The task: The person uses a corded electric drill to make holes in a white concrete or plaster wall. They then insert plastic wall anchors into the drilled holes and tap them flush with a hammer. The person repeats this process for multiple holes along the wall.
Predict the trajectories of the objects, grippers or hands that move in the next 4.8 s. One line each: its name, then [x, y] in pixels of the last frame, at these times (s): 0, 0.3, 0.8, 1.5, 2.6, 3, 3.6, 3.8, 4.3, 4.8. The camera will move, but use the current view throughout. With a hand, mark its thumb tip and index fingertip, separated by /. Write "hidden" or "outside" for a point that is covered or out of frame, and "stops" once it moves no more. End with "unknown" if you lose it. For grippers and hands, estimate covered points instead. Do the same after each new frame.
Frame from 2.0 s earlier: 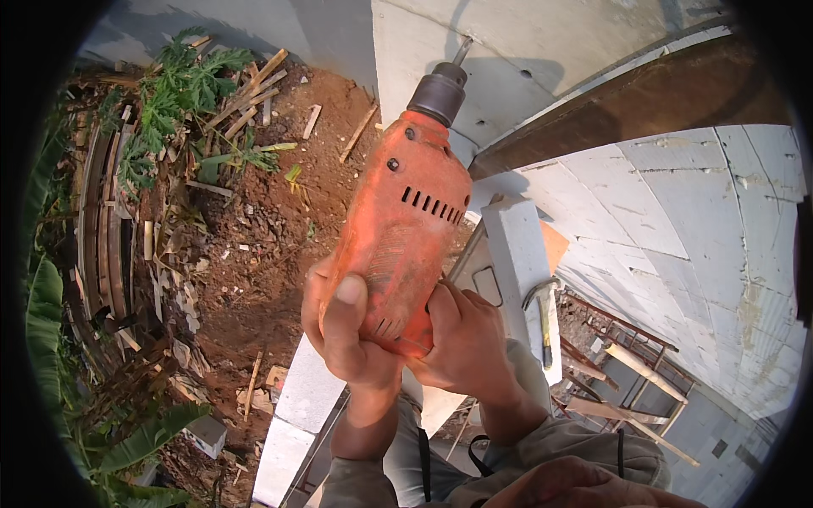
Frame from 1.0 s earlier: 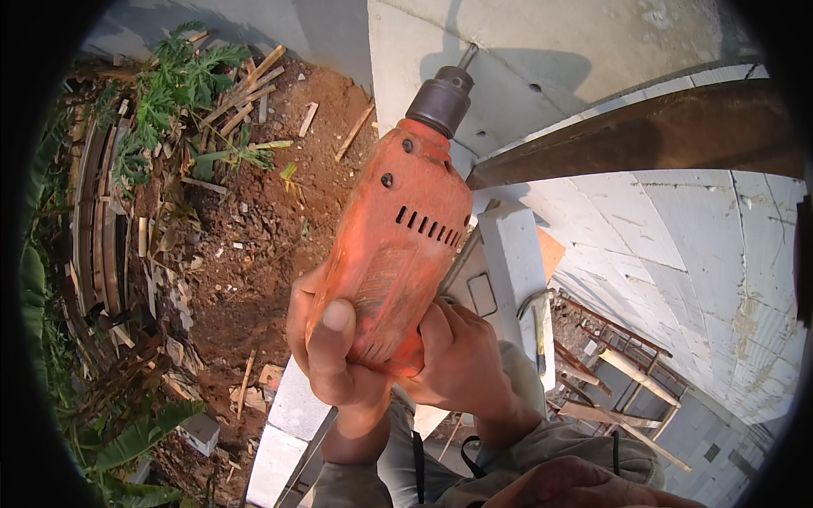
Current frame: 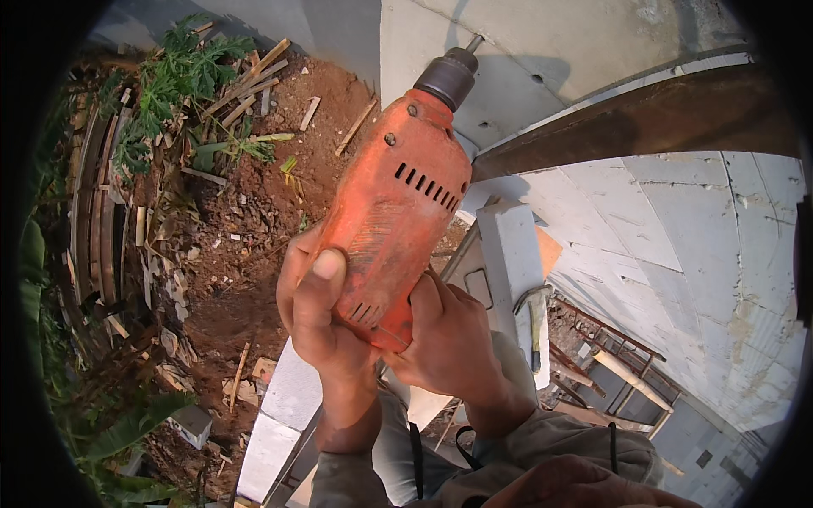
orange corded electric drill: [396, 210] [399, 213] [406, 203] [400, 209] [406, 188] [407, 191] [403, 201] [402, 204] stops
left hand: [317, 260]/[344, 219] [326, 264]/[352, 223] [336, 240]/[316, 214] [445, 131]/[326, 88] [392, 224]/[335, 226] [358, 229]/[343, 219] [347, 233]/[371, 217] [345, 240]/[372, 220] [347, 243]/[368, 220] [340, 240]/[366, 222]
right hand: [385, 339]/[407, 294] [389, 335]/[413, 295] [399, 319]/[423, 283] [395, 314]/[420, 280] [400, 310]/[428, 283] [403, 307]/[427, 276] [406, 313]/[430, 274] [406, 314]/[431, 274] [402, 319]/[425, 277] [405, 327]/[430, 282]

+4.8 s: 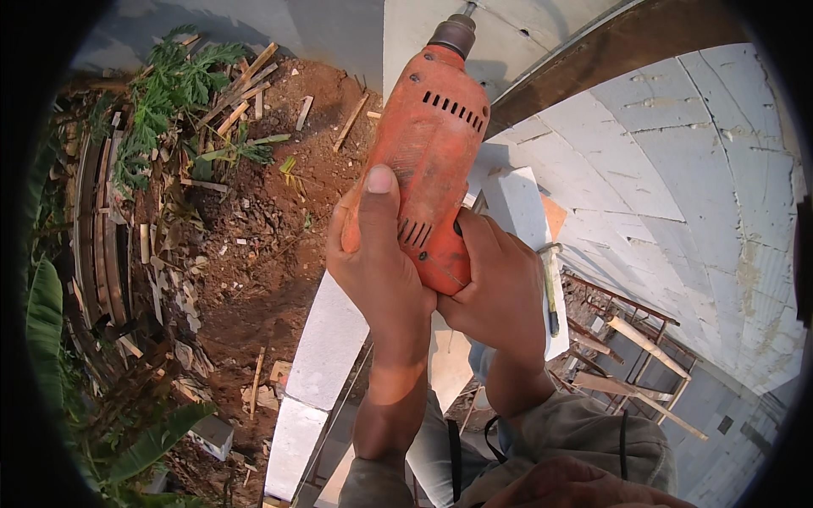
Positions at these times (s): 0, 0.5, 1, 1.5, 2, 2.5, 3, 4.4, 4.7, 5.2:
orange corded electric drill: [419, 150] [425, 147] [419, 155] [416, 146] [425, 160] [412, 166] [417, 125] [412, 138] [407, 153] [407, 167]
left hand: [373, 170]/[390, 165] [380, 173]/[384, 168] [373, 181]/[380, 176] [372, 168]/[381, 167] [457, 70]/[434, 66] [453, 63]/[395, 51] [457, 133]/[410, 145] [458, 155]/[413, 157] [462, 164]/[414, 158] [462, 175]/[407, 182]
right hand: [431, 273]/[452, 222] [428, 269]/[447, 230] [425, 270]/[442, 232] [417, 265]/[439, 217] [401, 254]/[422, 216] [401, 259]/[419, 221] [408, 255]/[423, 221] [410, 278]/[428, 237] [404, 290]/[421, 244] [403, 299]/[423, 251]

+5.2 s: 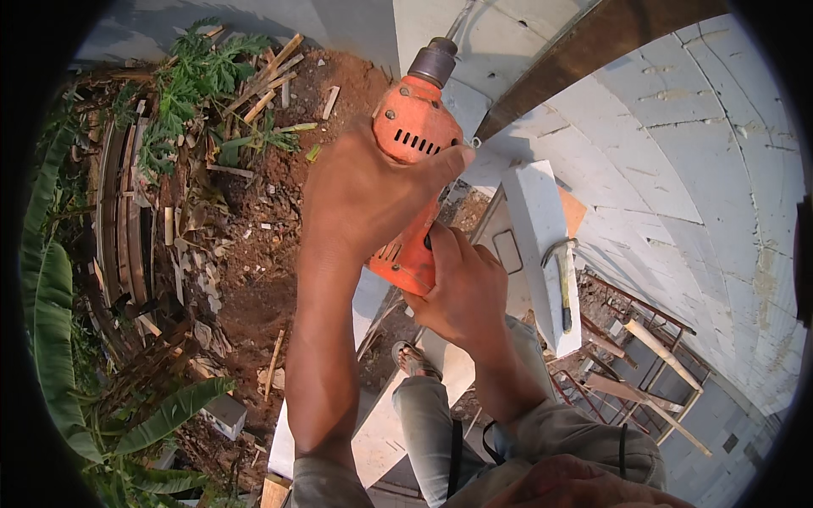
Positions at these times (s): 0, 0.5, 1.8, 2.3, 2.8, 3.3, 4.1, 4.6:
orange corded electric drill: [413, 152] [412, 154] [422, 172] [420, 200] [414, 151] [408, 157] [377, 217] [401, 198]
left hand: [461, 160]/[413, 166] [457, 159]/[409, 167] [440, 79]/[432, 72] [469, 110]/[380, 96] [449, 159]/[383, 148] [444, 170]/[381, 157] [423, 221]/[372, 209] [429, 203]/[379, 191]
right hand: [409, 280]/[428, 233] [406, 276]/[423, 229] [405, 264]/[427, 221] [408, 272]/[426, 223] [404, 281]/[422, 236] [398, 290]/[419, 239] [393, 328]/[403, 283] [405, 306]/[417, 259]

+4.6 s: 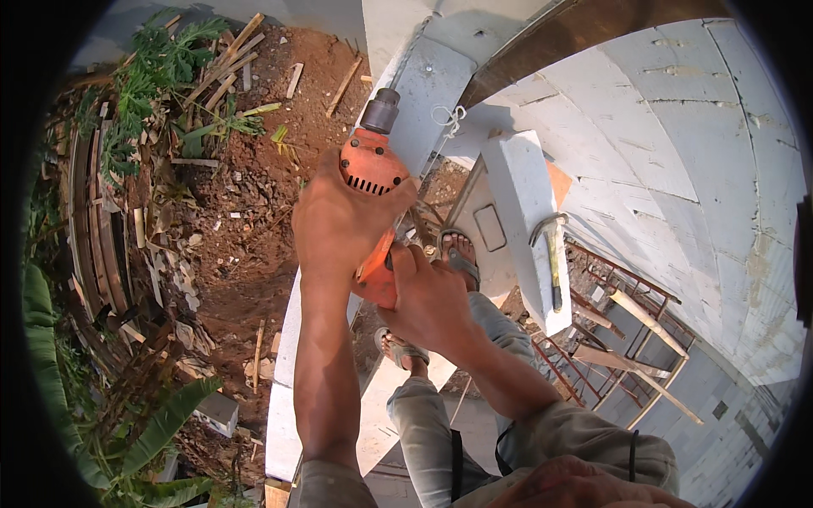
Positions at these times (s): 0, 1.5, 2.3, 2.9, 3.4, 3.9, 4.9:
orange corded electric drill: [371, 184] [400, 137] [408, 136] [415, 161] [424, 179] [434, 172] [417, 254]
left hand: [405, 189]/[344, 178] [431, 142]/[374, 130] [434, 140]/[377, 126] [349, 173]/[345, 177] [346, 173]/[344, 185] [348, 167]/[349, 180] [359, 292]/[353, 272]
right hand: [384, 305]/[394, 253] [404, 267]/[416, 231] [400, 265]/[413, 224] [409, 267]/[420, 220] [404, 283]/[420, 226] [410, 276]/[421, 219] [418, 359]/[431, 302]

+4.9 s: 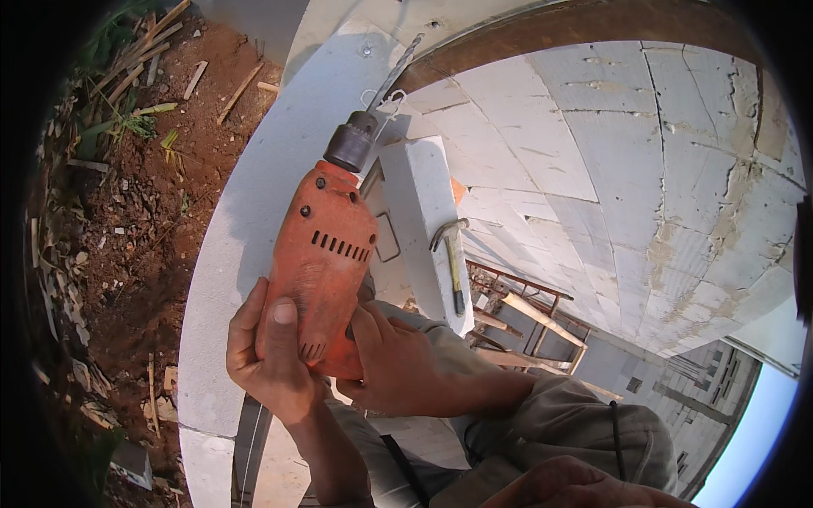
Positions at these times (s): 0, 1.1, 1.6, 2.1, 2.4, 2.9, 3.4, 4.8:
orange corded electric drill: [320, 260] [399, 352] [361, 306] [387, 284] [382, 287] [375, 288] stops
claw hammer with yellow and black handle: [453, 264] [453, 264] [454, 251] [461, 243] [461, 244] [459, 243] [456, 247] [449, 273]
left hand: [268, 302]/[256, 280] [375, 361]/[359, 354] [340, 309]/[333, 309] [386, 288]/[374, 286] [377, 290]/[364, 285] [346, 366]/[339, 364] [338, 370]/[334, 371] [382, 385]/[390, 387]
right hand: [338, 379]/[345, 312] [390, 418]/[404, 378] [439, 250]/[464, 239] [448, 233]/[469, 230] [448, 234]/[467, 231] [447, 233]/[470, 228] [447, 234]/[463, 233] [457, 276]/[458, 274]

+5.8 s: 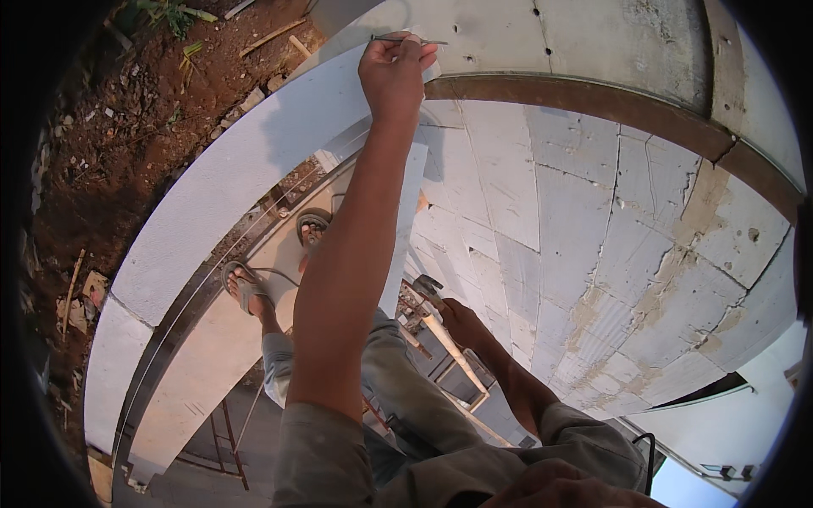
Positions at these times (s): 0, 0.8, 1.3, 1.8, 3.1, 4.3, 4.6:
claw hammer with yellow and black handle: [441, 305] [530, 299] [489, 58] [469, 28] [425, 34] [453, 159] [442, 74]
thin metal nail: [412, 41] [435, 42] [442, 40] [448, 42] hidden [448, 26] hidden
left hand: [408, 39]/[405, 37] [445, 30]/[443, 37] [465, 27]/[468, 35] [476, 34]/[475, 36] [405, 259]/[399, 262] [335, 337]/[326, 333] [318, 381]/[287, 372]
right hand: [439, 305]/[438, 310] [521, 307]/[516, 292] [502, 89]/[475, 36] [511, 43]/[460, 23] [440, 46]/[379, 34] [435, 157]/[434, 162] [426, 61]/[414, 75]

